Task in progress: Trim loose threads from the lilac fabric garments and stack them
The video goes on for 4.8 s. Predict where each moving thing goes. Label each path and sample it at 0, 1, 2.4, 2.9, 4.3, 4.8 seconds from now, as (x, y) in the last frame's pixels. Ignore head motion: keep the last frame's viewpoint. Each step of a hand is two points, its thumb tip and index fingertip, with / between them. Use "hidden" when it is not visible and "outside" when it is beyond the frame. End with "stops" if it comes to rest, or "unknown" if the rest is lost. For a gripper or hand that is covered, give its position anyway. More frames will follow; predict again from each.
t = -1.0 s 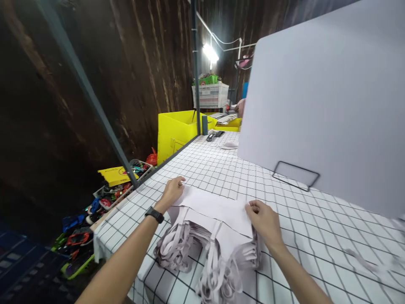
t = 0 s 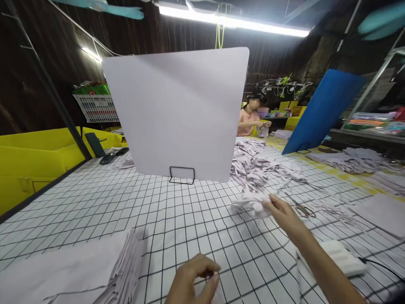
lilac strappy garment: (252, 203) (208, 279) outside outside hidden hidden
left hand: (222, 271)/(225, 268) (183, 255)/(187, 246) outside (190, 280)/(192, 271) (104, 213)/(123, 219) unknown
right hand: (261, 198)/(258, 200) (235, 252)/(235, 245) (234, 274)/(227, 263) (190, 278)/(199, 288) (351, 198)/(331, 187) unknown

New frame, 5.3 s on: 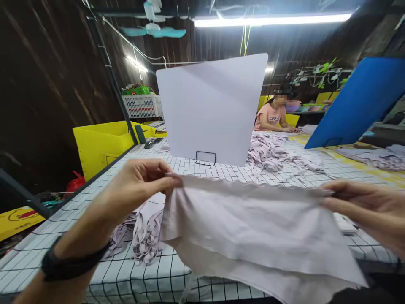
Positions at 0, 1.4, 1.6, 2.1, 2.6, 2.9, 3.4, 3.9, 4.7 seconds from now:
lilac strappy garment: (253, 232) (219, 215) (219, 219) (222, 217) stops
right hand: (317, 200)/(315, 194) outside outside outside (273, 265)/(262, 257) (268, 261)/(257, 255) (266, 256)/(254, 254) (259, 255)/(248, 256) (250, 250)/(252, 267)

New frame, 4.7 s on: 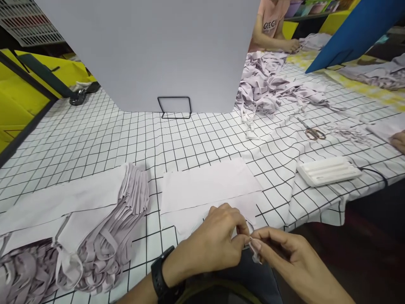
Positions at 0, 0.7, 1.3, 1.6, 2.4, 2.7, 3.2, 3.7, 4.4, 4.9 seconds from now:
lilac strappy garment: (209, 193) (208, 186) (205, 185) (206, 186) (205, 187) (208, 187) (209, 193) (204, 209) (200, 215) (200, 204)
left hand: (244, 239)/(246, 241) (225, 196)/(227, 203) (228, 195)/(229, 202) (226, 195)/(229, 202) (225, 197)/(228, 206) (226, 204)/(229, 206) (189, 240)/(191, 232) (193, 243)/(193, 232) (193, 260)/(200, 252) (204, 273)/(208, 284)
right hand: (250, 241)/(251, 255) (236, 196)/(241, 211) (233, 187)/(238, 200) (233, 187)/(237, 199) (227, 196)/(240, 207) (237, 207)/(242, 215) (188, 277)/(191, 269) outside outside/(221, 295) (209, 279)/(206, 263)

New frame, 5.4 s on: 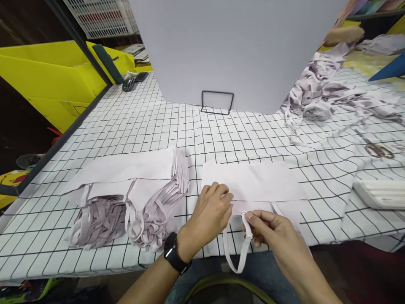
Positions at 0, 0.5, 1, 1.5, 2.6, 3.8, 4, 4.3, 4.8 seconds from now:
lilac strappy garment: (252, 187) (246, 180) (244, 180) (246, 184) (256, 187) hidden hidden (99, 190) (120, 175)
left hand: (229, 203)/(233, 200) (230, 193)/(231, 202) (228, 198)/(230, 207) (226, 198)/(229, 208) (210, 169)/(209, 163) unknown
right hand: (243, 212)/(248, 230) (233, 191)/(240, 205) (229, 194)/(238, 207) (225, 200)/(242, 214) (288, 162)/(291, 168) unknown

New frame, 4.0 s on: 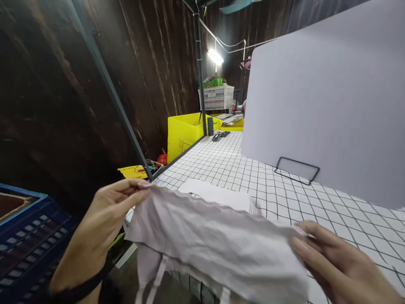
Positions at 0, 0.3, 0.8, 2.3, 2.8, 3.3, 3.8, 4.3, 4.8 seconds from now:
lilac strappy garment: (215, 241) (215, 206) (218, 202) hidden hidden (210, 196) stops
bunch of lilac garments: hidden hidden hidden outside outside outside (398, 238) outside outside
left hand: (156, 190)/(152, 186) (190, 179)/(188, 177) (191, 180)/(195, 176) unknown
right hand: (275, 225)/(273, 219) (243, 196)/(247, 202) (246, 193)/(248, 200) outside outside outside outside (363, 247)/(348, 232) (363, 248)/(344, 221)

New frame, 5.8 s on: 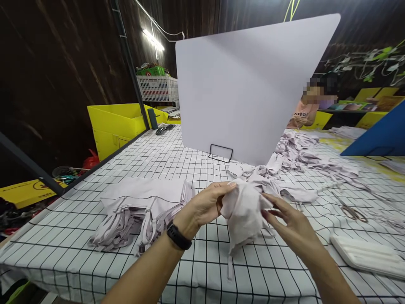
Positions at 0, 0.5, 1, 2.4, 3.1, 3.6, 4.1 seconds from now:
lilac strappy garment: (244, 211) (251, 206) (269, 193) (246, 239) (245, 241) (260, 237) (271, 219)
left hand: (240, 184)/(239, 190) (251, 183)/(254, 186) (236, 206)/(237, 208) (216, 249)/(212, 260) (228, 248)/(225, 257) (243, 231)/(230, 231) (226, 203)/(214, 202)
right hand: (262, 208)/(258, 195) (271, 181)/(266, 182) (305, 164)/(303, 167) (247, 200)/(252, 210) (247, 246)/(234, 241) (277, 231)/(286, 242) (312, 194)/(315, 209)

